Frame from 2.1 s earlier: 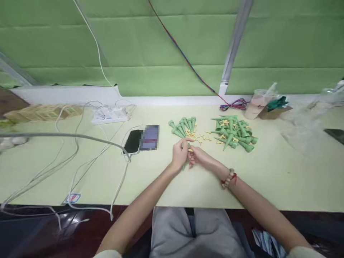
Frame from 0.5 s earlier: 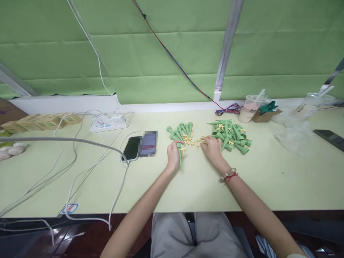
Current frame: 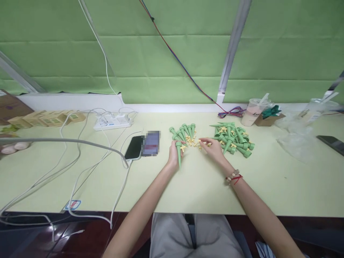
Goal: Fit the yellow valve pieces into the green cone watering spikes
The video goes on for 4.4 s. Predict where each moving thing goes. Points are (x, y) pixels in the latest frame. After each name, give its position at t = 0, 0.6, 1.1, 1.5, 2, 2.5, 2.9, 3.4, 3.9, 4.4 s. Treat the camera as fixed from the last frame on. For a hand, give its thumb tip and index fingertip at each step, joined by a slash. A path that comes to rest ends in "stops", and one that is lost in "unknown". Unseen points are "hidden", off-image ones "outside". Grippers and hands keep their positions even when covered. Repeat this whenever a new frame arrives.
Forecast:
green cone watering spike: (179, 153) (182, 155) (183, 158) stops
yellow valve piece: (183, 148) (186, 150) (188, 152) (188, 151) (186, 150) (189, 152) (187, 152) (187, 152) (188, 152) (191, 152)
small yellow valve pin: (201, 143) (191, 149) hidden hidden hidden hidden hidden hidden hidden hidden
left hand: (177, 140)/(185, 143) (180, 142)/(187, 145) (182, 144)/(187, 148) (181, 143)/(188, 147) (180, 144)/(187, 147) (182, 144)/(188, 148) (182, 144)/(188, 147) (182, 144)/(189, 146) (182, 143)/(189, 147) (186, 145)/(190, 147)
right hand: (200, 142)/(199, 140) (190, 150)/(189, 149) (191, 148)/(189, 155) (191, 147)/(189, 158) (189, 150)/(188, 150) (190, 147)/(190, 155) (189, 151)/(189, 155) (190, 149)/(193, 158) (189, 150)/(193, 158) (191, 146)/(194, 158)

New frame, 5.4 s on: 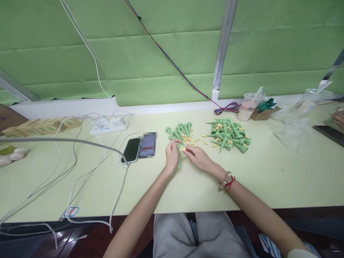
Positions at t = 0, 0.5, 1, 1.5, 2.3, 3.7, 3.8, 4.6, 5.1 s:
green cone watering spike: (179, 156) (181, 157) (181, 157) (179, 158) (202, 134) hidden hidden hidden hidden
green cone watering spike: hidden hidden hidden hidden hidden hidden hidden (183, 147) (170, 135)
right hand: (185, 152)/(189, 157) (184, 152)/(190, 159) (186, 146)/(190, 158) (184, 150)/(190, 158) (204, 130)/(203, 133) (184, 154)/(181, 151) (187, 151)/(185, 143) (192, 145)/(190, 140) (191, 147)/(187, 140)

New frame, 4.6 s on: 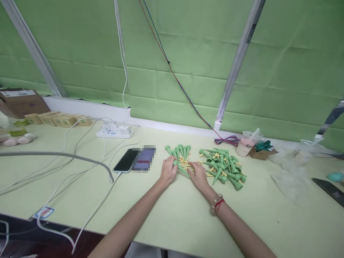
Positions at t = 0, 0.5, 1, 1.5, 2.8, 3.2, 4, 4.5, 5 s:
green cone watering spike: (180, 168) (170, 154) (174, 155) (174, 157) (179, 174) (180, 171) (182, 172) (185, 170) (183, 170)
yellow valve piece: hidden hidden (188, 169) (198, 165) (195, 164) (195, 165) (195, 164) (198, 163) (190, 169)
left hand: (176, 166)/(178, 163) (167, 157)/(168, 154) (171, 158)/(173, 157) (168, 156)/(172, 158) (182, 156)/(181, 168) (180, 154)/(186, 163) (185, 156)/(188, 170) (188, 157)/(190, 169) (182, 156)/(192, 165)
right hand: (189, 169)/(188, 163) (188, 171)/(185, 163) (190, 169)/(186, 165) (200, 164)/(195, 162) (196, 164)/(195, 163) (196, 165)/(195, 164) (195, 165)/(193, 163) (199, 162)/(197, 164) (193, 169)/(191, 169)

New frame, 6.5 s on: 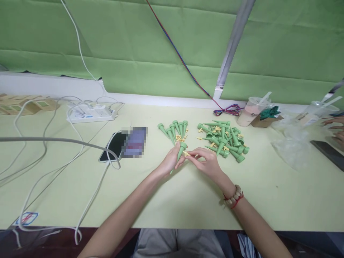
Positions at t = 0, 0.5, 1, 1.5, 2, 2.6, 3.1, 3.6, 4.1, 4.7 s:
left hand: (181, 141)/(187, 158) (182, 143)/(189, 152) (186, 146)/(190, 147) (182, 143)/(189, 158) (182, 147)/(190, 149) (179, 145)/(185, 144) (182, 143)/(193, 153) (186, 150)/(190, 148) (183, 146)/(190, 147) (183, 143)/(189, 151)
right hand: (188, 158)/(186, 156) (189, 156)/(191, 165) (191, 148)/(192, 160) (190, 159)/(185, 155) (191, 157)/(190, 163) (188, 156)/(188, 160) (189, 156)/(190, 155) (190, 152)/(192, 166) (192, 149)/(190, 162) (190, 155)/(186, 155)

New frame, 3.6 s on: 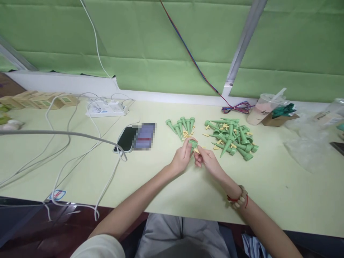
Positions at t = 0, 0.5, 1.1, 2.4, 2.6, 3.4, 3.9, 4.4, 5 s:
left hand: (192, 144)/(196, 143) (190, 140)/(196, 142) (190, 136)/(195, 146) (192, 138)/(193, 143) (193, 139)/(193, 148) (191, 137)/(199, 142) (195, 139)/(199, 142) (193, 138)/(197, 139) (201, 148)/(201, 141)
right hand: (197, 145)/(198, 159) (198, 143)/(196, 156) (196, 149)/(192, 149) (194, 150)/(195, 154) (195, 151)/(194, 152) (195, 149)/(196, 155) (196, 148)/(195, 156) (193, 150)/(193, 151) (195, 145)/(200, 157)

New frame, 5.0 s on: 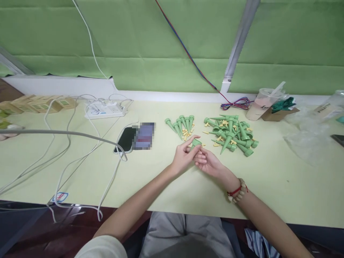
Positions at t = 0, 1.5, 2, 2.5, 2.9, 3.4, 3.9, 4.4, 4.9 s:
green cone watering spike: (193, 145) (188, 144) (192, 143) (192, 148) (191, 144) (188, 145) (191, 145) (192, 144) (185, 146)
yellow valve piece: (201, 148) (194, 144) (198, 147) (198, 147) (197, 147) (193, 143) (194, 146) (196, 146) (192, 142)
left hand: (201, 146)/(201, 138) (191, 135)/(194, 141) (197, 141)/(198, 139) (193, 137)/(200, 144) (198, 141)/(198, 139) (190, 135)/(190, 145) (195, 138)/(195, 146) (195, 138)/(196, 142) (189, 134)/(186, 147)
right hand: (195, 142)/(201, 154) (192, 147)/(194, 148) (197, 142)/(201, 154) (195, 148)/(196, 153) (196, 143)/(199, 157) (193, 148)/(194, 148) (195, 146)/(194, 153) (197, 141)/(196, 155) (194, 145)/(193, 142)

